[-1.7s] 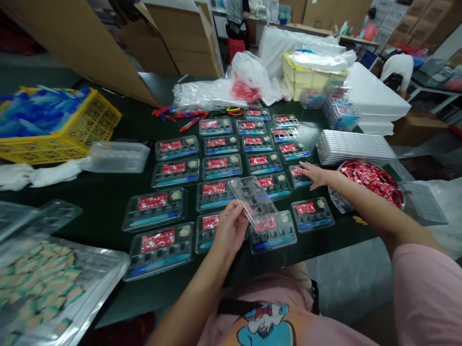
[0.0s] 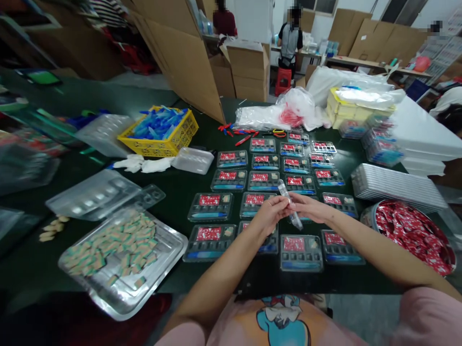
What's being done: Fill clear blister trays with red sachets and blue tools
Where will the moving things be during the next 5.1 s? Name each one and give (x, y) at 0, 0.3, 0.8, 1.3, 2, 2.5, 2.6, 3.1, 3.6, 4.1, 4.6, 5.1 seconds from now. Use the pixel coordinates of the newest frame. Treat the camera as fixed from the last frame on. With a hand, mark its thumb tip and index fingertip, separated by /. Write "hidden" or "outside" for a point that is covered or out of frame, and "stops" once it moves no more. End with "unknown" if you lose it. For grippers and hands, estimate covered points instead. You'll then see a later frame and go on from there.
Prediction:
clear blister lid: hidden hidden (326, 166) (328, 174) (330, 177) stops
clear blister lid: (290, 205) (291, 197) (282, 184) (286, 182) (289, 178) (289, 181) (289, 184) (291, 189) (293, 192) (292, 192) (293, 196) (293, 197)
left hand: (291, 200)/(289, 204) (293, 193)/(290, 198) (277, 182)/(275, 187) (281, 181)/(278, 187) (288, 179)/(285, 184) (292, 181)/(290, 185) (292, 181)/(290, 186) (288, 178)/(286, 183) (288, 181)/(286, 185) (290, 184)/(287, 187) stops
right hand: (289, 205)/(282, 195) (291, 199)/(284, 188) (330, 178)/(329, 155) (335, 186)/(322, 167) (324, 187)/(319, 166) (291, 187)/(284, 175) (291, 187)/(283, 177) (291, 194)/(282, 178) (291, 197)/(281, 180) (288, 189)/(281, 181) (287, 191)/(280, 185) (288, 190)/(281, 188)

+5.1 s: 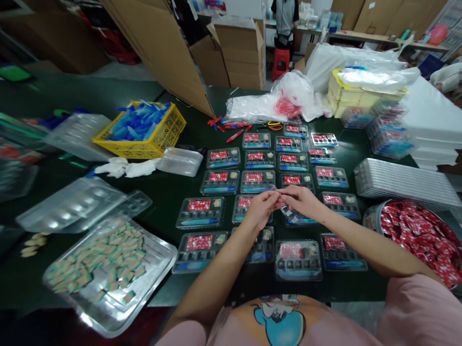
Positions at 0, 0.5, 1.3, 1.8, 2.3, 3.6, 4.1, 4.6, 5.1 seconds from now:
clear blister lid: (287, 206) (287, 211) (271, 183) (269, 183) (290, 159) (292, 160) (295, 166) stops
clear blister lid: (133, 205) (133, 205) (133, 205) (133, 205) (133, 205) (133, 205) (133, 205) (134, 212) (144, 197)
left hand: (281, 194)/(280, 197) (283, 194)/(281, 198) (270, 189)/(264, 191) (266, 189)/(261, 196) (259, 192)/(256, 190) (214, 216)/(216, 213) (86, 247)/(82, 244) (92, 275)/(95, 270) (126, 229)/(120, 222)
right hand: (282, 197)/(274, 194) (283, 199)/(274, 196) (272, 204)/(271, 179) (274, 205)/(268, 174) (294, 172)/(287, 153) (290, 171)/(287, 162) (208, 186)/(203, 178) (145, 218)/(131, 214) (157, 206)/(158, 206)

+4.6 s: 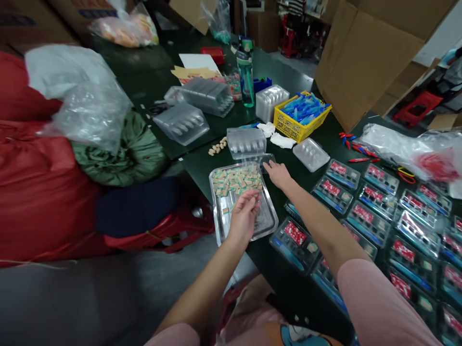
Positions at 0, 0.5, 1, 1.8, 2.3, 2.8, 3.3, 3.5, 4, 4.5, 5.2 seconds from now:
clear blister lid: (263, 162) (295, 164) (367, 194) (408, 250) (396, 250) (392, 252) (372, 243) (387, 257) (398, 273) (408, 283) (413, 284)
left hand: (256, 197)/(253, 194) (293, 185)/(283, 174) (294, 206)/(299, 206) (323, 209)/(323, 208) (327, 208)/(327, 207) (298, 203)/(297, 204) (373, 283)/(349, 223) (404, 302)/(372, 238) (413, 305)/(393, 260) (433, 324)/(414, 283) (426, 309)/(412, 280)
right hand: (271, 173)/(264, 164) (309, 181)/(304, 179) (379, 224)/(373, 217) (421, 293)/(413, 283) (410, 295)/(401, 283) (405, 294)/(392, 281) (381, 295)/(378, 286) (402, 308)/(393, 299) (426, 324)/(403, 308) (437, 331)/(411, 316) (449, 336)/(432, 333)

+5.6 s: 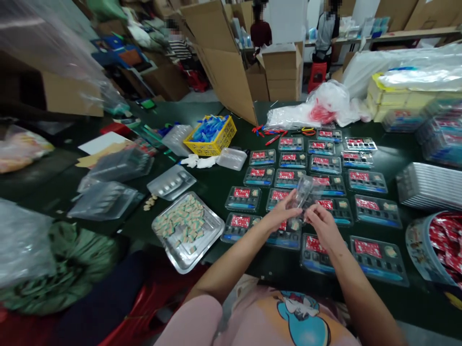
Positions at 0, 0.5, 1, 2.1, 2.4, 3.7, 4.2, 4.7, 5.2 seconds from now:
clear blister lid: (306, 196) (326, 193) (334, 190) (339, 190) (341, 190) (338, 185) (333, 151) (301, 139) (326, 158)
clear blister lid: hidden (265, 154) (272, 151) (295, 152) (294, 156) stops
left hand: (302, 210)/(296, 189) (271, 160)/(263, 149) (272, 161)/(268, 147) (291, 163)/(289, 146) (288, 167)/(292, 148) (342, 206)/(338, 171) (343, 163)/(335, 143) (304, 120)/(304, 131) unknown
right hand: (307, 211)/(308, 217) (331, 200)/(330, 206) (335, 198)/(335, 204) (340, 199)/(340, 206) (341, 200)/(340, 206) (331, 201)/(329, 203) (339, 203)/(337, 202) (339, 191)/(337, 179) (334, 166)/(331, 159)

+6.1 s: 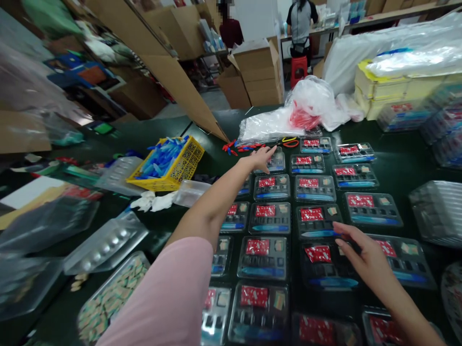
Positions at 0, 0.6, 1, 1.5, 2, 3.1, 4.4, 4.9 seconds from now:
stack of clear blister lids: (192, 193) (192, 193) (192, 193) (192, 193) (193, 195) (190, 202) (201, 238) (231, 237)
left hand: (271, 175)/(276, 147) (273, 175)/(278, 154) (274, 172)/(275, 152) (209, 189)/(212, 179) (203, 209)/(213, 182) (185, 201)/(190, 200) (223, 230)/(236, 212) (245, 232)/(257, 215)
right hand: (339, 241)/(333, 225) (342, 244)/(337, 231) (346, 249)/(339, 234) (340, 265)/(335, 247) (320, 266)/(314, 249) (204, 200)/(204, 192) (215, 254)/(225, 242) (241, 254)/(247, 242)

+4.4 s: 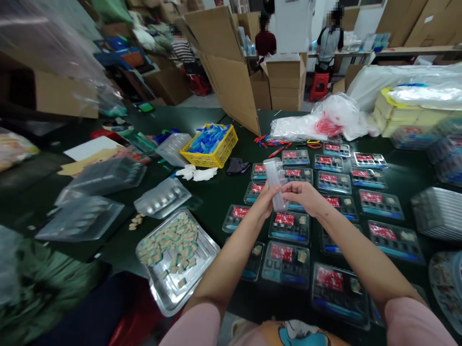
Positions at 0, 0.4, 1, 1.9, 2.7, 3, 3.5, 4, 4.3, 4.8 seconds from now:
stack of clear blister lids: (276, 183) (295, 185) (306, 191) (296, 198) (285, 203) stops
clear blister lid: hidden hidden hidden (348, 209) (332, 215) (335, 214) (335, 215) (379, 206) (361, 210) (337, 204)
left hand: (281, 185)/(282, 180) (298, 188)/(298, 185) (304, 191)/(308, 190) (304, 212)/(290, 188) (340, 220)/(333, 194) (340, 219)/(335, 196) (339, 216)/(335, 194) (341, 217)/(331, 186) (352, 203)/(347, 196) (339, 193)/(337, 187)
right hand: (280, 196)/(281, 194) (298, 198)/(297, 196) (317, 200)/(314, 196) (330, 216)/(330, 210) (336, 210)/(333, 211) (336, 212)/(333, 210) (339, 209)/(338, 206) (387, 203)/(386, 197) (385, 201)/(382, 195) (346, 218)/(334, 192)

